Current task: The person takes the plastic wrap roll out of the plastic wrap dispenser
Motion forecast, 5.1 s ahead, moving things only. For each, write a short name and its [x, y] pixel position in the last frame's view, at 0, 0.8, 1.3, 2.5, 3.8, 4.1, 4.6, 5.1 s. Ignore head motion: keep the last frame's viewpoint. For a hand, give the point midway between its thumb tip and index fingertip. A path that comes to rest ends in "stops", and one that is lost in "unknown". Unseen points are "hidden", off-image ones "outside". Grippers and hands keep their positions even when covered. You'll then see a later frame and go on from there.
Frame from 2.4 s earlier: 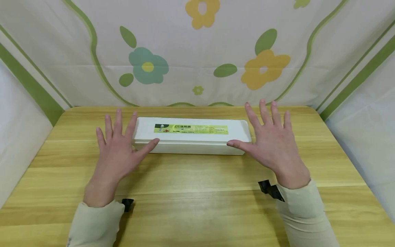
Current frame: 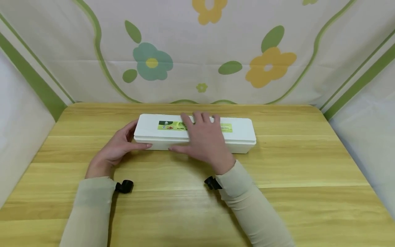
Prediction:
right hand: [176, 133] [165, 132] stops

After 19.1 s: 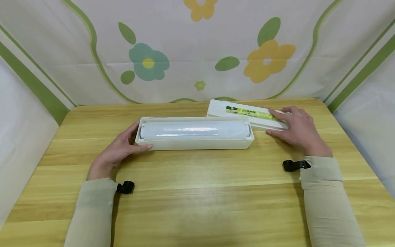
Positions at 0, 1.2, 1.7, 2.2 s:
right hand: [270, 120] [270, 120] [268, 114] [257, 116]

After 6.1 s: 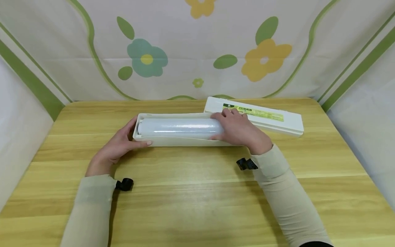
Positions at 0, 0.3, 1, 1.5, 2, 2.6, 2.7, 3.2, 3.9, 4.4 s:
right hand: [211, 128] [212, 129] [210, 128] [211, 127] [213, 126] [220, 125] [220, 126] [215, 128] [215, 129] [219, 131]

